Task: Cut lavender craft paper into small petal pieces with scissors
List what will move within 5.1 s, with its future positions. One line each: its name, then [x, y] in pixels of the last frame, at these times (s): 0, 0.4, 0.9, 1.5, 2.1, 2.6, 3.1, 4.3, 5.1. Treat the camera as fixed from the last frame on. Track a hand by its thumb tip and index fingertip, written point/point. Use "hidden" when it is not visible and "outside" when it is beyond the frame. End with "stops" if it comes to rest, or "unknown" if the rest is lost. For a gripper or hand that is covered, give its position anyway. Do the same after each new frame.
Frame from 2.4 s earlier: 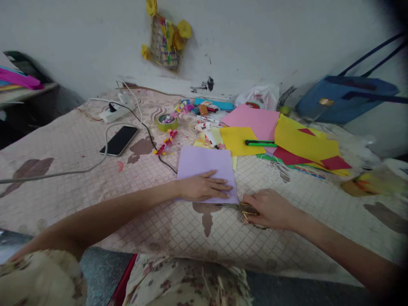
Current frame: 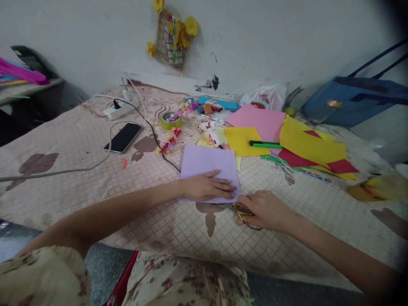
left hand: [218, 198]/[235, 200] [218, 199]/[236, 200] [219, 199]/[235, 201] [218, 198]/[235, 200] [219, 198]/[235, 199] [219, 198]/[235, 199] [204, 195]/[221, 193] [200, 196]/[211, 199] [200, 196]/[210, 199]
right hand: [241, 216]/[245, 208] [241, 216]/[245, 208] [239, 215]/[243, 207] [238, 216]/[241, 206] [236, 216]/[239, 206] [234, 217]/[237, 205] stops

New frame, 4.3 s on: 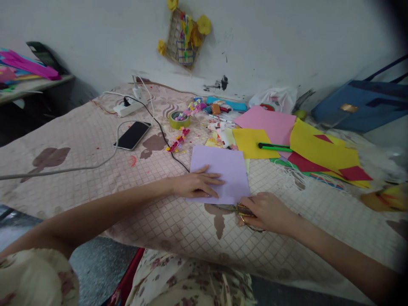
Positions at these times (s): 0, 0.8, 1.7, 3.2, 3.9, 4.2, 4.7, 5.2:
gold-handled scissors: [241, 210] [240, 209] [238, 209] [231, 208] [229, 208] [226, 208] stops
right hand: [243, 216]/[246, 210] [242, 216]/[245, 209] [240, 215]/[243, 208] [230, 217]/[236, 206] [229, 217]/[234, 207] [226, 217]/[232, 206] stops

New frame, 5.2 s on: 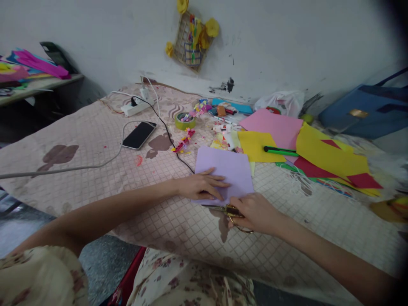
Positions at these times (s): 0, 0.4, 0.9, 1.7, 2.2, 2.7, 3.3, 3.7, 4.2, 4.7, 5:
left hand: [214, 200]/[224, 203] [214, 201]/[223, 203] [205, 195]/[217, 191] [208, 196]/[220, 190] unknown

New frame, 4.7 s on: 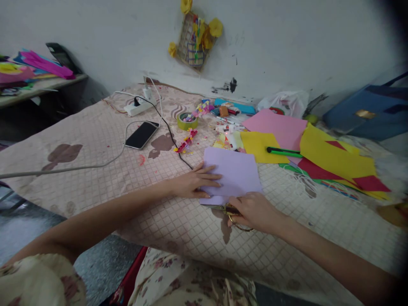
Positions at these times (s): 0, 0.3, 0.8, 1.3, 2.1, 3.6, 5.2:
gold-handled scissors: [229, 210] [228, 209] [228, 209] [227, 208] [226, 209] [276, 168] [316, 142]
lavender paper sheet: [231, 175] [231, 175] [231, 175] [231, 175] [231, 176] [229, 178] [268, 141]
right hand: [229, 223]/[234, 208] [226, 222]/[232, 207] [227, 221]/[231, 207] [225, 221]/[231, 207] [225, 223]/[230, 207] [268, 176]/[273, 177] [309, 141]/[304, 146]

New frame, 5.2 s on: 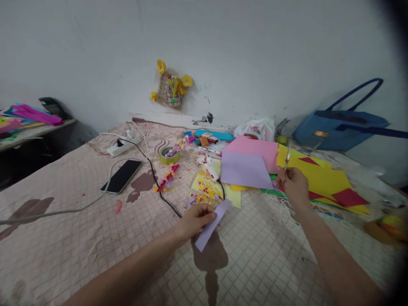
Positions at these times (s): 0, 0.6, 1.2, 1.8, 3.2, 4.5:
gold-handled scissors: [286, 167] [260, 182] [255, 185] [251, 188] [246, 200] [246, 200]
narrow lavender paper strip: [213, 224] [213, 226] [218, 224] [216, 218] [223, 220] [212, 212]
left hand: [219, 214]/[215, 218] [218, 223]/[214, 222] [216, 221]/[220, 213] [215, 218]/[218, 204] [220, 233]/[230, 216] [212, 210]/[210, 211]
right hand: [279, 168]/[278, 171] [257, 187]/[261, 188] [253, 192]/[257, 192] [250, 194]/[254, 194] [237, 202]/[237, 208] [236, 207]/[236, 216]

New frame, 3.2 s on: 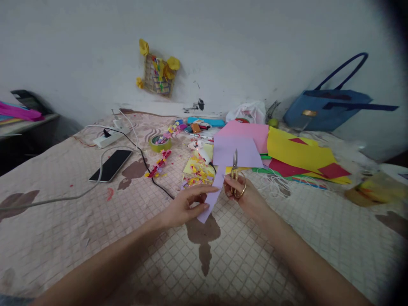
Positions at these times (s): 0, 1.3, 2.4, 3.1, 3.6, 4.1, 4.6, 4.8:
gold-handled scissors: [235, 174] [233, 173] [246, 170] [232, 178] [232, 179] [225, 184] [231, 180] [233, 180]
narrow lavender paper strip: [213, 195] [201, 188] [224, 184] [214, 188] stops
left hand: [209, 206]/[219, 190] [201, 185]/[199, 187] [214, 208]/[216, 208] [212, 200]/[208, 204] [212, 203]/[204, 200] [212, 202]/[207, 193] [212, 198]/[207, 203] [212, 197]/[207, 204]
right hand: [226, 177]/[227, 184] [225, 180]/[224, 189] [232, 175]/[236, 180] [218, 187]/[222, 189] [218, 187]/[221, 191] [211, 195]/[215, 194] [220, 186]/[221, 189] [220, 186]/[223, 189]

